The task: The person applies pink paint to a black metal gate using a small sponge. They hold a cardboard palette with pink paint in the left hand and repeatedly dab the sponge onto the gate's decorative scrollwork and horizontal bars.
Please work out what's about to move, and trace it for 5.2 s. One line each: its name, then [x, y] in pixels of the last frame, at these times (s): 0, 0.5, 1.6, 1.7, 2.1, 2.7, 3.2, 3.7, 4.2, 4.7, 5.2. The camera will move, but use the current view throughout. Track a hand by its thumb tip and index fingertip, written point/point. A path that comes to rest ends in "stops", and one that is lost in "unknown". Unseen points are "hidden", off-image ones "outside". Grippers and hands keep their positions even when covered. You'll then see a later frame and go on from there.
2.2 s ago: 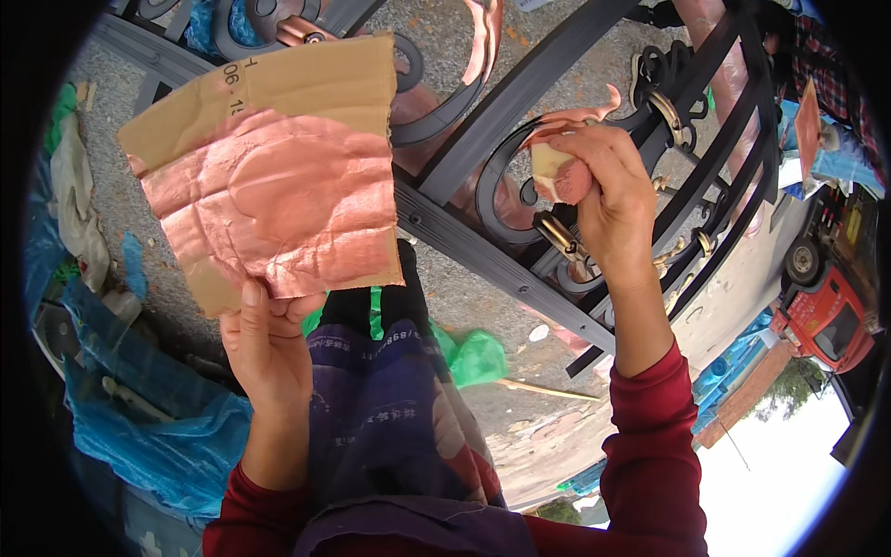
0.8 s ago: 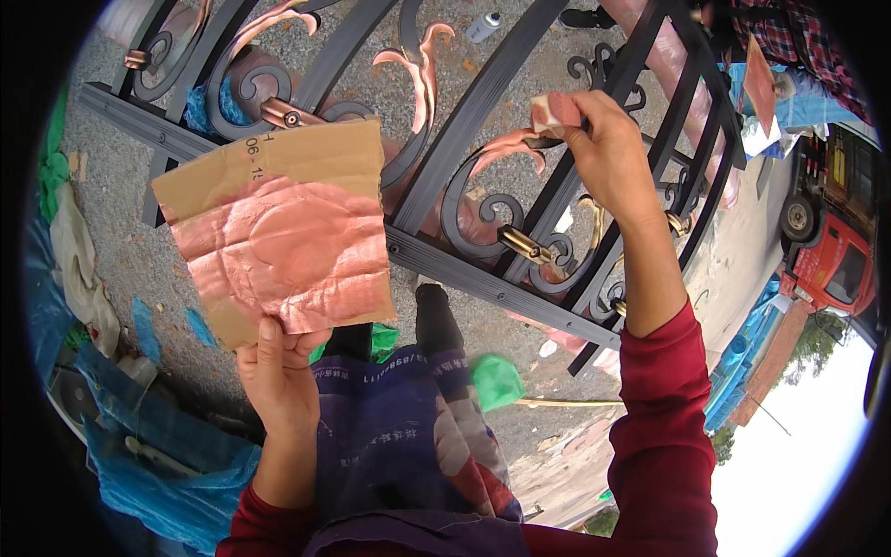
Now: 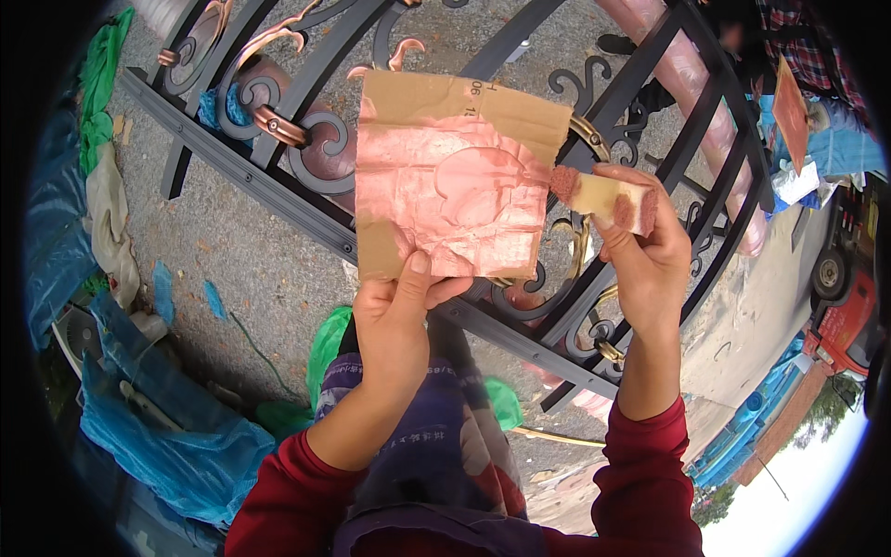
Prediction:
cardboard palette with pink paint: [454, 178] [504, 180] [377, 223] [380, 221] [379, 223] [375, 224] [370, 226] stops
small paint-stained sponge: [606, 198] [561, 251] [614, 120] [599, 92] [604, 98] [567, 91] [618, 137] [629, 180] [635, 171] [624, 153] [601, 114]
left hand: [413, 254]/[432, 242] [474, 259]/[490, 255] [362, 299]/[371, 277] [364, 300]/[373, 277] [363, 303]/[371, 281] [362, 303]/[365, 276] [358, 305]/[360, 275] [353, 302]/[359, 278] [352, 303]/[357, 278] [350, 303]/[364, 292] [353, 304]/[361, 280]
right hand: [600, 207]/[601, 174] [584, 233]/[575, 217] [626, 130]/[617, 107] [613, 114]/[604, 91] [610, 123]/[611, 103] [585, 108]/[595, 101] [628, 153]/[621, 126] [635, 181]/[626, 162] [637, 173]/[631, 157] [630, 163]/[624, 146] [607, 133]/[602, 111]

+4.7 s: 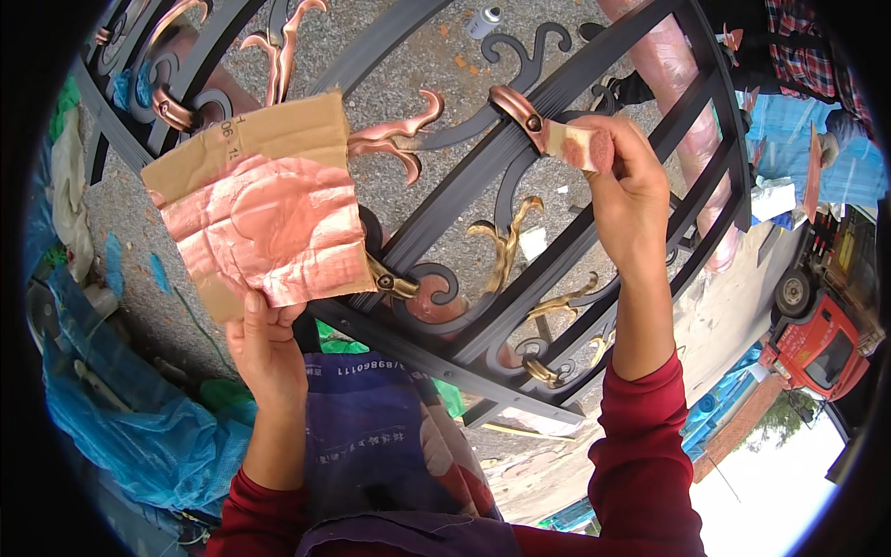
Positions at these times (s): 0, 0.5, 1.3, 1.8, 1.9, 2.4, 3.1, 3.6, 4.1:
small paint-stained sponge: [578, 145] [553, 94] [587, 136] [556, 100] [550, 105] [587, 155] [565, 177] [586, 170] [608, 154]
right hand: [584, 157]/[578, 136] [557, 118]/[554, 92] [574, 160]/[579, 132] [550, 135]/[570, 112] [550, 136]/[570, 114] [574, 170]/[592, 147] [574, 185]/[576, 177] [581, 181]/[589, 168] [590, 170]/[601, 151]

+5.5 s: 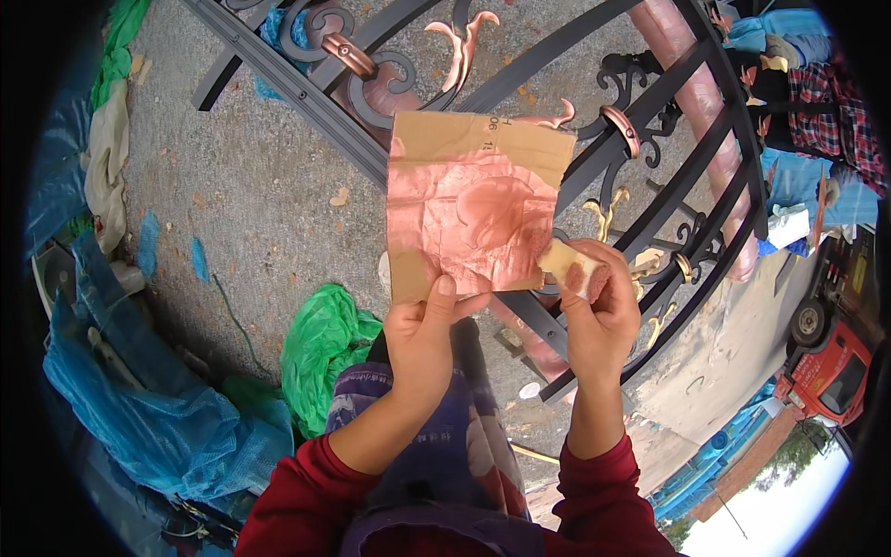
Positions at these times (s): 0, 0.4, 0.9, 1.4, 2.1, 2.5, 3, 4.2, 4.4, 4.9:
cardboard palette with pink paint: [473, 205] [509, 226] [433, 195] [420, 173] [428, 180] [428, 181] [426, 187] [549, 219] [498, 208] [447, 202]
small paint-stained sponge: [571, 267] [535, 287] [593, 281] [618, 215] [633, 214] [617, 228] [636, 220] [579, 284] [647, 253] [608, 241]
left hand: [444, 279]/[460, 268] [480, 298]/[493, 291] [422, 274]/[436, 264] [413, 249]/[422, 236] [412, 244]/[424, 229] [413, 242]/[423, 225] [410, 242]/[420, 230] [531, 297]/[540, 281] [484, 278]/[494, 265] [431, 247]/[447, 233]
right hand: [560, 275]/[573, 248] [554, 291]/[552, 263] [598, 276]/[595, 262] [616, 222]/[621, 206] [627, 232]/[629, 212] [619, 244]/[617, 225] [638, 226]/[636, 211] [603, 277]/[588, 259] [645, 256]/[641, 239] [617, 250]/[607, 235]

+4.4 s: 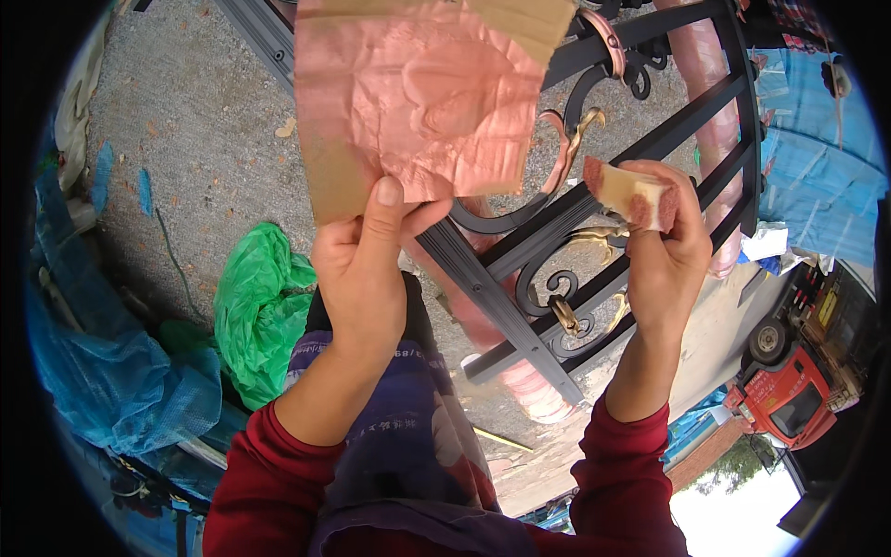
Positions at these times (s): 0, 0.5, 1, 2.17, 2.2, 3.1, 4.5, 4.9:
cardboard palette with pink paint: [420, 92] [352, 79] [354, 78] [347, 55] [347, 54] [348, 55] [461, 80] [347, 39]
small paint-stained sponge: [629, 195] [576, 175] [566, 181] [618, 150] [605, 153] [638, 112] [541, 141] [646, 132]
left hand: [387, 186]/[407, 174] [321, 136]/[349, 124] [320, 134]/[344, 124] [308, 148]/[323, 128] [308, 146]/[323, 126] [312, 146]/[327, 126] [418, 187]/[437, 169] [314, 127]/[331, 122]
right hand: [626, 199]/[623, 173] [587, 190]/[576, 167] [595, 184]/[582, 160] [622, 155]/[626, 135] [614, 155]/[617, 135] [629, 133]/[640, 116] [559, 155]/[540, 114] [642, 145]/[647, 125]

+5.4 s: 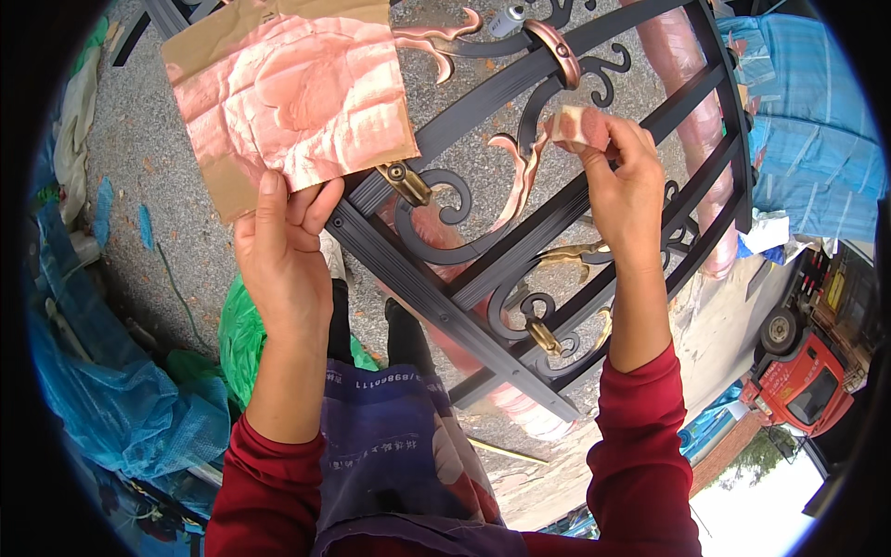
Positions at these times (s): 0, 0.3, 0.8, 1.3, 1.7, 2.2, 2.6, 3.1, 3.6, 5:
cardboard palette with pink paint: [292, 95] [295, 98] [293, 100] [294, 103] [292, 106] [295, 114] [297, 116] [294, 118] [230, 135] [186, 175]
small paint-stained sponge: [579, 130] [583, 143] [594, 132] [563, 155] [577, 159] [546, 218] [536, 197] [535, 167] [485, 172] [392, 113]
left hand: [266, 179]/[286, 167] [265, 180]/[284, 166] [265, 177]/[283, 165] [266, 178]/[289, 171] [265, 176]/[291, 175] [265, 175]/[291, 173] [264, 177]/[283, 160] [265, 181]/[287, 161] [211, 204]/[239, 191] [183, 246]/[198, 243]
right hand: [588, 145]/[591, 120] [582, 158]/[591, 143] [589, 152]/[601, 134] [564, 174]/[571, 156] [583, 169]/[594, 149] [578, 200]/[553, 184] [569, 199]/[546, 178] [562, 168]/[530, 147] [486, 194]/[495, 157] [406, 142]/[402, 110]

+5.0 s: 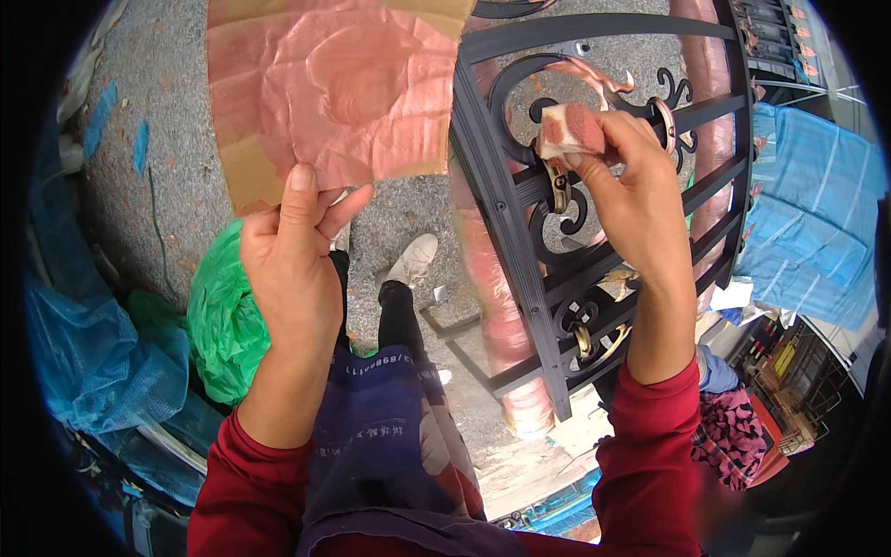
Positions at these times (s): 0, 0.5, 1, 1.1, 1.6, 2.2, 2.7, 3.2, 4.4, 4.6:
cardboard palette with pink paint: [334, 86] [309, 96] [305, 87] [304, 88] [312, 94] [329, 98] [326, 107] [332, 111] [354, 102] [364, 100]
small paint-stained sponge: [569, 132] [559, 142] [582, 144] [596, 153] [602, 143] [576, 143] [581, 220] [574, 240] [584, 227] [576, 166]
left hand: [296, 169]/[313, 172] [277, 175]/[294, 176] [273, 168]/[286, 167] [274, 169]/[287, 167] [280, 175]/[296, 166] [290, 182]/[306, 173] [291, 186]/[312, 182] [299, 191]/[317, 188] [306, 200]/[331, 187] [315, 195]/[340, 183]
right hand: [576, 161]/[577, 133] [580, 172]/[580, 144] [590, 165]/[585, 145] [597, 170]/[591, 149] [600, 165]/[591, 140] [583, 171]/[580, 153] [593, 221]/[587, 204] [582, 239]/[581, 219] [594, 227]/[586, 203] [591, 172]/[587, 147]

